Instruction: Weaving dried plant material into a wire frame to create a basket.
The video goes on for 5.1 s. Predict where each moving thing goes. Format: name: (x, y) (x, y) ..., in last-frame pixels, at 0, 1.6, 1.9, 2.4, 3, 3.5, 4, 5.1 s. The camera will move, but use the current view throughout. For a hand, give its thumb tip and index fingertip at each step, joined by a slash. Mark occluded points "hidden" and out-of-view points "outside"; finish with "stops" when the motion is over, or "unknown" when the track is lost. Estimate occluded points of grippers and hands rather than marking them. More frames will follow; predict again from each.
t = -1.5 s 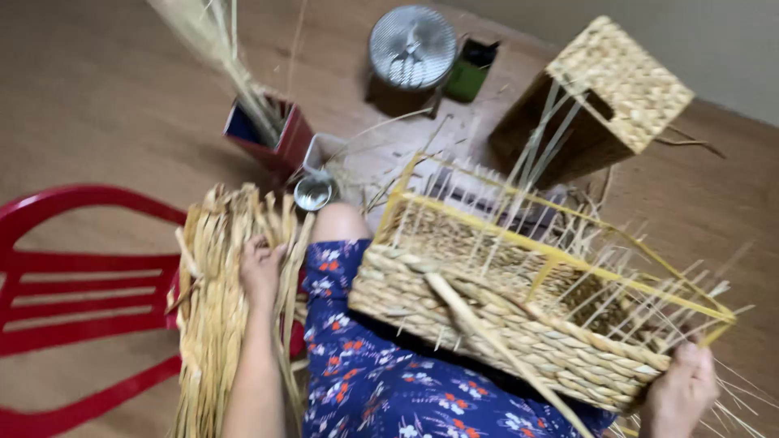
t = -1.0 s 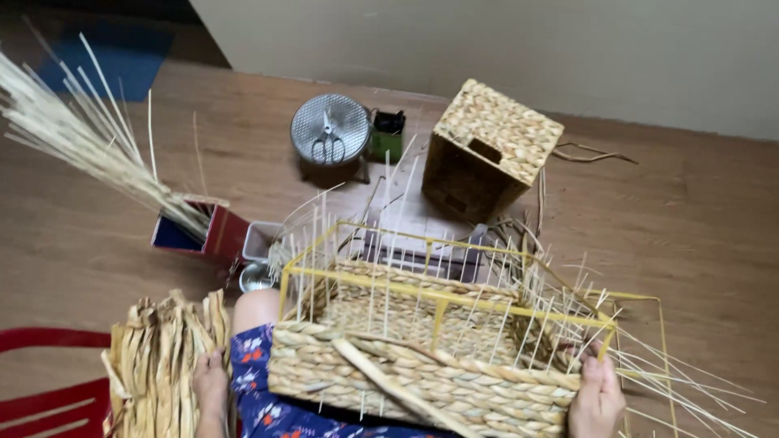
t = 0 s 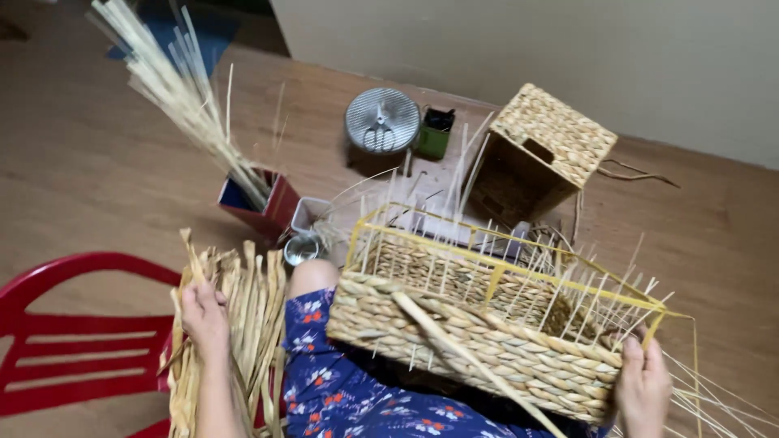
thick pale dried plant strand: (475, 361) (481, 392) (471, 399) (471, 417) (437, 309) (414, 277) (456, 308) (536, 345)
long tan dried plant strand: (195, 270) (613, 395) (555, 347) (567, 351) (576, 351) (565, 372) (458, 338) (537, 307)
left hand: (208, 288)/(215, 283) (394, 296)/(393, 282) (389, 301)/(386, 292) (386, 318)/(384, 307) (416, 309)/(418, 292) (399, 288)/(403, 287) (420, 296)/(428, 289) (432, 300)/(434, 297)

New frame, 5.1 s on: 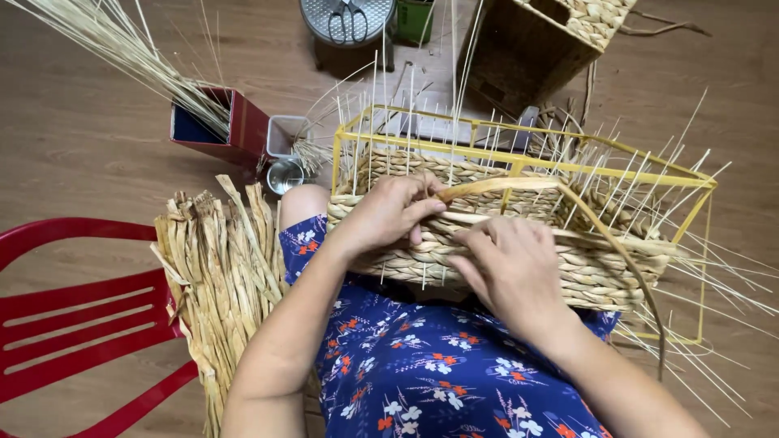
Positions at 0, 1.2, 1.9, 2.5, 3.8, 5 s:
thick pale dried plant strand: (566, 235) (480, 238) (484, 244) (506, 210) (588, 237) (529, 302)
long tan dried plant strand: (566, 192) (569, 200) (489, 212) (511, 234) (491, 234) (600, 234)
left hand: (443, 205)/(443, 201) (441, 193)/(440, 186) (451, 183)/(457, 164) (485, 211)/(478, 203) (472, 198)/(476, 177) (496, 223)/(493, 215)
right hand: (453, 257)/(462, 237) (530, 194)/(516, 201) (503, 224)/(516, 214) (526, 217)/(526, 205) (496, 253)/(514, 235) (530, 202)/(526, 186)

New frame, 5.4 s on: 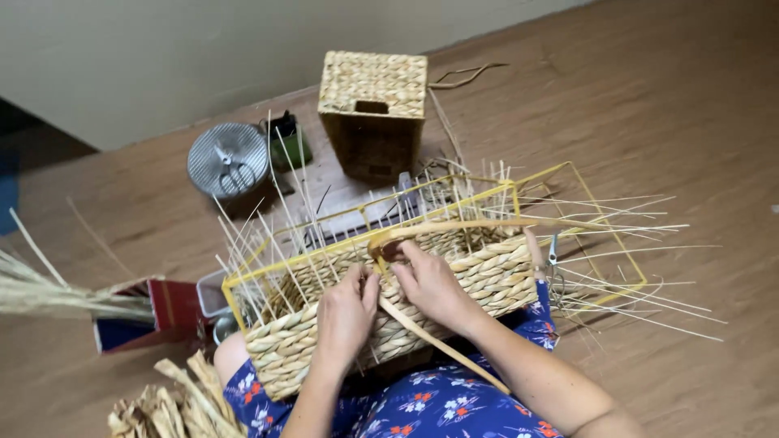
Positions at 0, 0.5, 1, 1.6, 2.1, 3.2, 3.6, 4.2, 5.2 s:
woven basket with yellow wire frame: (389, 286) (386, 292) (383, 285) (390, 277) (385, 278) (387, 279) (369, 279) (384, 280) (377, 278)
thick pale dried plant strand: (441, 344) (452, 346) (451, 349) (451, 349) (451, 349) (451, 349) (451, 349) (450, 260) (459, 269)
long tan dried plant strand: (487, 224) (423, 266) (312, 282) (397, 256) (422, 258) (534, 265) (467, 282) hidden (419, 303)
left hand: (376, 276)/(369, 279) (370, 285)/(377, 278) (304, 284)/(294, 277) (254, 326)/(242, 304) (245, 329)/(236, 308) (213, 343)/(213, 324) (297, 325)/(306, 299) (389, 289)/(386, 282) (394, 273)/(401, 269)
right hand: (392, 263)/(390, 249) (404, 260)/(398, 258) (414, 261)/(405, 259) (451, 260)/(441, 255) (479, 263)/(469, 257) (575, 258)/(574, 261) (476, 336)/(464, 311) (415, 274)/(400, 253) (436, 314)/(441, 297)

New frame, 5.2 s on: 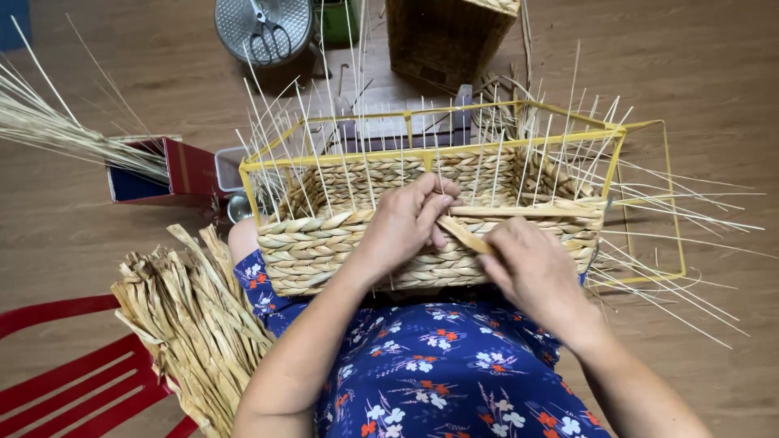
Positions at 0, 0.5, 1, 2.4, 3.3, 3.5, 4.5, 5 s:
thick pale dried plant strand: (523, 212) (471, 219) (475, 223) (487, 160) (529, 207) (528, 209) (509, 228) (532, 231)
long tan dried plant strand: (469, 238) (559, 171) (626, 172) (486, 230) (498, 232) (501, 225) (596, 187) (541, 209)
left hand: (450, 200)/(458, 197) (452, 213)/(449, 202) (462, 200)/(461, 193) (472, 200)/(469, 198) (462, 189)/(465, 180) (486, 209)/(490, 177) (497, 202)/(493, 195) (491, 190)/(491, 180)
right hand: (485, 255)/(496, 239) (481, 212)/(472, 188) (517, 209)/(502, 199) (490, 208)/(488, 194) (528, 245)/(537, 228) (532, 243)/(538, 232) (540, 215)/(533, 202) (570, 212)/(578, 203)

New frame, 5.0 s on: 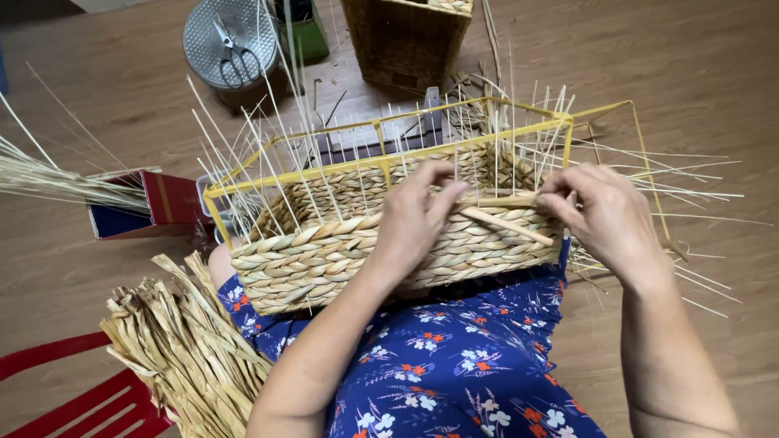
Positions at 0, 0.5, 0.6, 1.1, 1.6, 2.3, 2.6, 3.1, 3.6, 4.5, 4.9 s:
woven basket with yellow wire frame: (392, 209) (388, 218) (391, 218) (391, 215) (393, 205) (426, 212) (424, 218) (414, 240) (444, 220) (381, 238) (379, 229)
thick pale dried plant strand: (505, 225) (514, 194) (510, 196) (521, 201) (528, 200) (538, 206) (538, 214) (548, 237) (557, 235) hidden hidden
long tan dried plant strand: (517, 201) (511, 219) (511, 227) (519, 237) (525, 253) stops
long greenish-tan dried plant strand: hidden hidden hidden hidden hidden hidden hidden hidden (193, 288) (327, 232) (556, 254)
left hand: (461, 188)/(461, 178) (492, 209)/(488, 203) (488, 208)/(484, 202) (492, 205)/(493, 197) (450, 283)/(454, 270) (287, 263)/(280, 245) (261, 276)/(246, 255) (242, 286)/(227, 270) (214, 299)/(215, 292) (286, 309)/(301, 306) (424, 297)/(429, 288)
right hand: (544, 201)/(551, 192) (529, 203)/(521, 183) (516, 200)/(508, 175) (524, 204)/(533, 182) (546, 194)/(555, 191) (561, 196)/(569, 198) (566, 203)/(572, 210) (576, 228)/(581, 239) (589, 228)/(597, 238) (510, 236)/(500, 200) (637, 229)/(613, 228)

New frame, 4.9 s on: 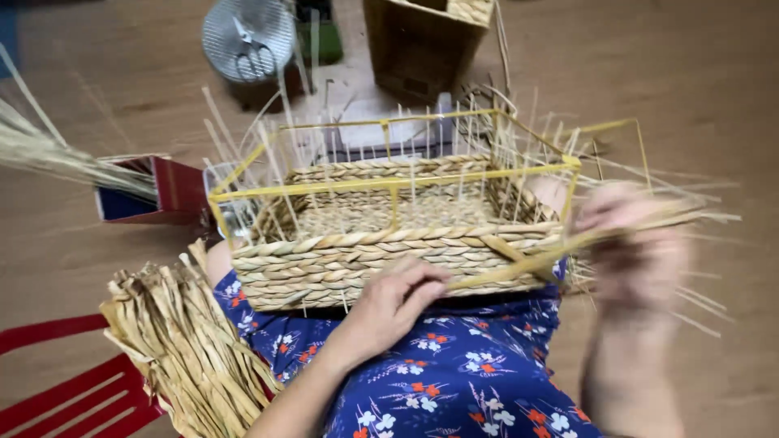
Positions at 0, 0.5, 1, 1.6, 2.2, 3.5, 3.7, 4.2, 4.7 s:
woven basket with yellow wire frame: (396, 217) (411, 215) (409, 214) (408, 214) (407, 215) (402, 215) (410, 216) (408, 217) (403, 216)
long tan dried plant strand: (511, 253) (535, 269) (521, 269) (502, 263) (508, 253) (530, 240) (538, 240) hidden hidden
long greenish-tan dried plant strand: (566, 249) (604, 257) (641, 265) (637, 269) (620, 259) (555, 287) (558, 290) (555, 245) (692, 220)
left hand: (435, 284)/(439, 277) (505, 241)/(508, 222) (494, 253)/(497, 243) (494, 268)/(496, 259) (511, 242)/(512, 232) (514, 225)/(518, 217) (496, 235)/(500, 215) (539, 245)/(527, 239) (520, 258)/(527, 246)
right hand: (644, 230)/(622, 229) (681, 253)/(679, 241) (537, 240)/(543, 229) (507, 244)/(511, 224) (535, 278)/(542, 266) (568, 251)/(572, 241) (571, 264)/(592, 235) (563, 260)/(572, 247) (541, 232)/(545, 227)

